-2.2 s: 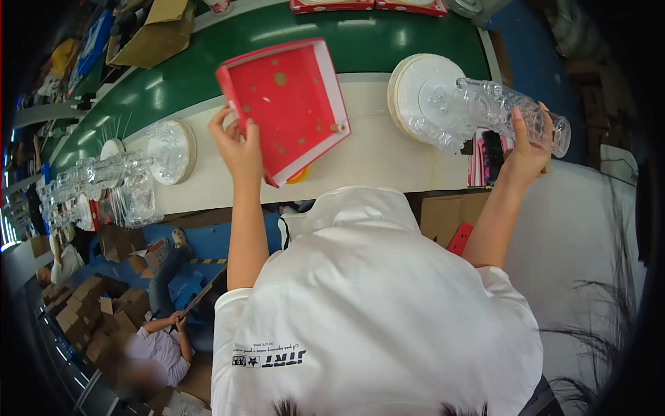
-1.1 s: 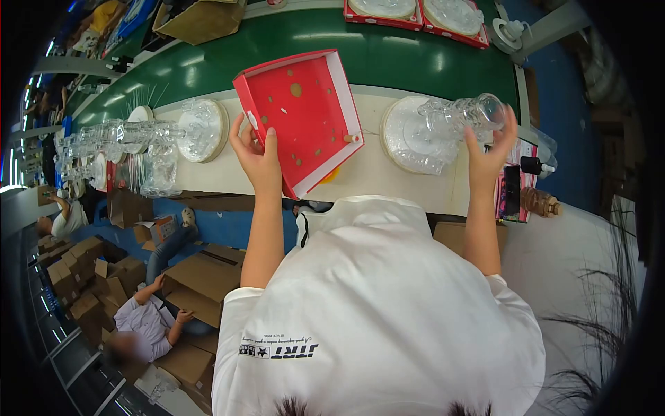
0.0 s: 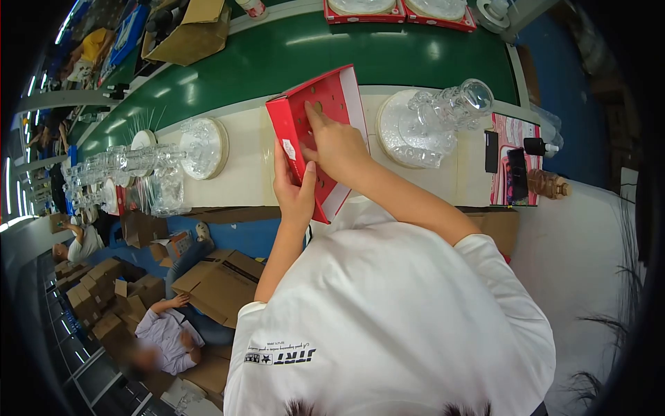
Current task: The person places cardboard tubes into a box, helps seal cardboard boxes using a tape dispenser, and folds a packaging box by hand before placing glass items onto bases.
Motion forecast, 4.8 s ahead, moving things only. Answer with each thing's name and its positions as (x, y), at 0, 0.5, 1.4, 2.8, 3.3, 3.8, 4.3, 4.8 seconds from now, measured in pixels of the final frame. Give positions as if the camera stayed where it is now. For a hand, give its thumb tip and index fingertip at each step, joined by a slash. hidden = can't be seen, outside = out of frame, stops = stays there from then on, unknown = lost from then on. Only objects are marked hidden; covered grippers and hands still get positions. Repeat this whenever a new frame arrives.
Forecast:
red cardboard tray: (317, 135) (315, 133) (327, 144) stops
left hand: (311, 163)/(279, 135) (298, 159)/(272, 132) (293, 156)/(280, 133) (279, 155)/(275, 137) (288, 158)/(278, 135) (291, 159)/(281, 138) (288, 157)/(280, 137) (283, 159)/(275, 139)
right hand: (302, 146)/(314, 107) (302, 139)/(308, 96) (290, 162)/(305, 108) (287, 177)/(301, 117) (290, 173)/(304, 117) (291, 167)/(298, 125) (292, 169)/(295, 153) (299, 174)/(290, 157)

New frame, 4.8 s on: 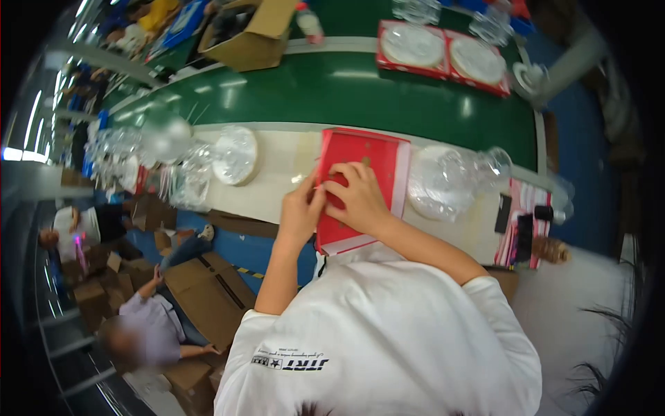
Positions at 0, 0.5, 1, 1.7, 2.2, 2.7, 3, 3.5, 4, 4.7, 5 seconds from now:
red cardboard tray: (363, 187) (344, 206) (339, 215) (328, 221) (329, 214) (340, 210) (340, 212) (345, 212) (351, 211) stops
left hand: (322, 188)/(318, 168) (320, 196)/(316, 177) (313, 201)/(309, 185) (303, 210)/(300, 197) (306, 219)/(304, 203) (308, 227)/(303, 211) (309, 228)/(302, 210) (331, 251)/(316, 225) (349, 267)/(325, 230) (349, 274)/(327, 233) (348, 274)/(327, 232)
right hand: (333, 204)/(329, 188) (345, 200)/(326, 196) (336, 203)/(314, 200) (330, 212)/(304, 212) (333, 220)/(311, 219) (337, 233)/(316, 230) (338, 238)/(320, 234) (343, 239)/(327, 234) (347, 241)/(331, 236) (346, 250)/(335, 244) (344, 248)/(335, 244)

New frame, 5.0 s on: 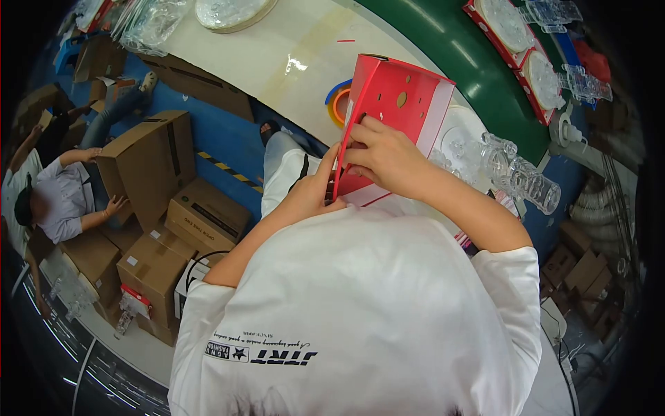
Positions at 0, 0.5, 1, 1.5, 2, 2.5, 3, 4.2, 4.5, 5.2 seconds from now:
red cardboard tray: (393, 125) (392, 125) (392, 125) (388, 105) (486, 120) (502, 168) (517, 166) (538, 219) (538, 219) (459, 163)
glass item with round white base: (495, 161) (495, 161) (495, 161) (495, 161) (495, 161) (503, 165) (561, 243) (516, 195) (481, 150) (447, 177)
left hand: (342, 205)/(338, 139) (341, 202)/(341, 141) (344, 203)/(342, 143) (332, 169)/(323, 123) (344, 112)/(331, 72) (347, 122)/(342, 81) (388, 118)/(384, 78) (366, 149)/(369, 136) (351, 149)/(357, 141) (389, 99)/(394, 95)
right hand: (356, 172)/(350, 162) (355, 171)/(350, 163) (358, 173)/(354, 165) (395, 132)/(409, 112) (484, 181)/(506, 192) (528, 166)/(548, 176) (591, 284)/(600, 293) (547, 230)/(573, 239) (517, 187)/(546, 173) (509, 225)/(539, 194)

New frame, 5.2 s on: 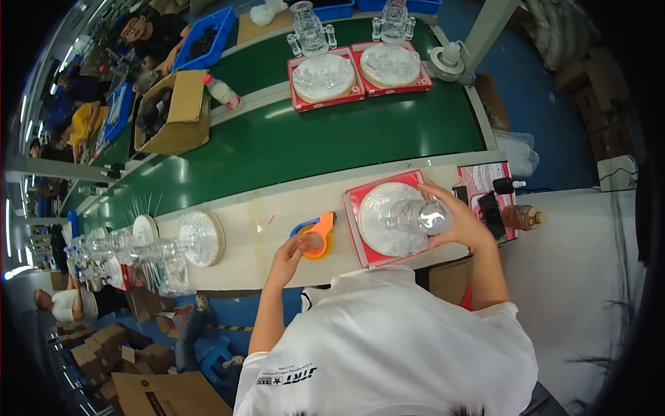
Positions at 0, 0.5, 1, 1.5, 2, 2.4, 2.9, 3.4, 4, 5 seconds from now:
red cardboard tray: (391, 218) (365, 245) stops
glass item on red tray: (320, 67) (320, 67) (319, 67) (275, 80) (226, 206) (206, 318) (205, 403) (226, 316) (252, 291) (251, 291)
glass item on red tray: (392, 54) (392, 54) (392, 54) (399, 58) (339, 107) (269, 178) (191, 275) (227, 186) (239, 197) (232, 193)
left hand: (303, 246)/(306, 237) (282, 116)/(272, 86) (309, 23)/(313, 4) (235, 52)/(231, 27) unknown
right hand: (429, 236)/(425, 188) (425, 52)/(429, 31) (393, 11)/outside outside unknown

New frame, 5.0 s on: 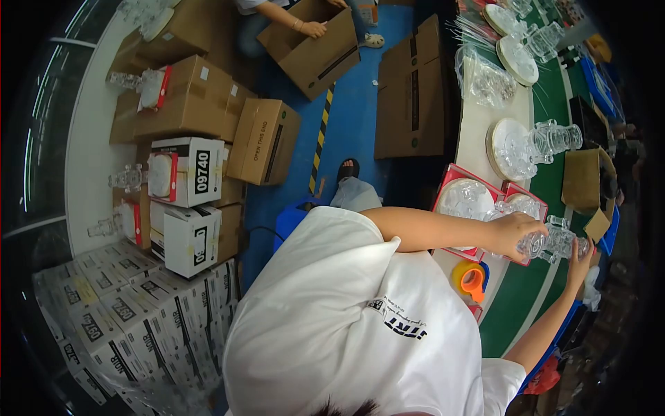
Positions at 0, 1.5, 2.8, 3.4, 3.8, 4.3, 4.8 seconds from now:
glass item on red tray: (478, 216) (485, 229) (492, 220) (486, 233) (473, 281) (468, 304) (473, 315)
orange and blue tape dispenser: (471, 281) (469, 279) (475, 287) (465, 309) (461, 344) (448, 371) (439, 364)
left hand: (521, 259)/(542, 234) (519, 256)/(537, 223) (474, 175)/(480, 147) (508, 259)/(535, 237) (495, 306)/(520, 289) (491, 338)/(513, 323) (487, 349)/(509, 335)
right hand: (577, 241)/(587, 237) (455, 283)/(463, 283) (463, 279)/(479, 287) (463, 314)/(468, 314) (457, 351)/(462, 348) (442, 379)/(448, 377) (432, 369)/(440, 367)

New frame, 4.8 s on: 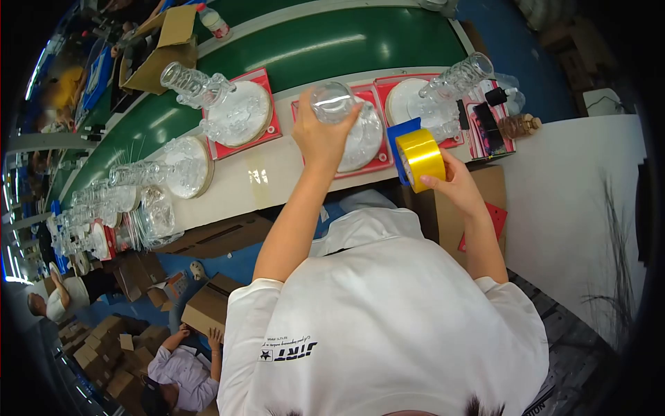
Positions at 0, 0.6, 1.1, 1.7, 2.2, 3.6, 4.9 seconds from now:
glass item on red tray: (343, 127) (328, 119) (328, 119) (328, 119) (328, 119) hidden hidden
orange and blue tape dispenser: (417, 156) (382, 177) (246, 252) (226, 307) (233, 337) (175, 347) (184, 361)
left hand: (357, 107)/(317, 92) (303, 128)/(266, 108) (231, 277)/(230, 245) (230, 316)/(208, 299) (245, 345)/(219, 335) (184, 370)/(182, 363) (200, 359)/(200, 356)
right hand: (422, 178)/(421, 149) (397, 199)/(388, 172) (263, 236)/(250, 229) (210, 296)/(210, 280) (235, 343)/(228, 327) (174, 342)/(170, 344) (180, 359)/(178, 353)

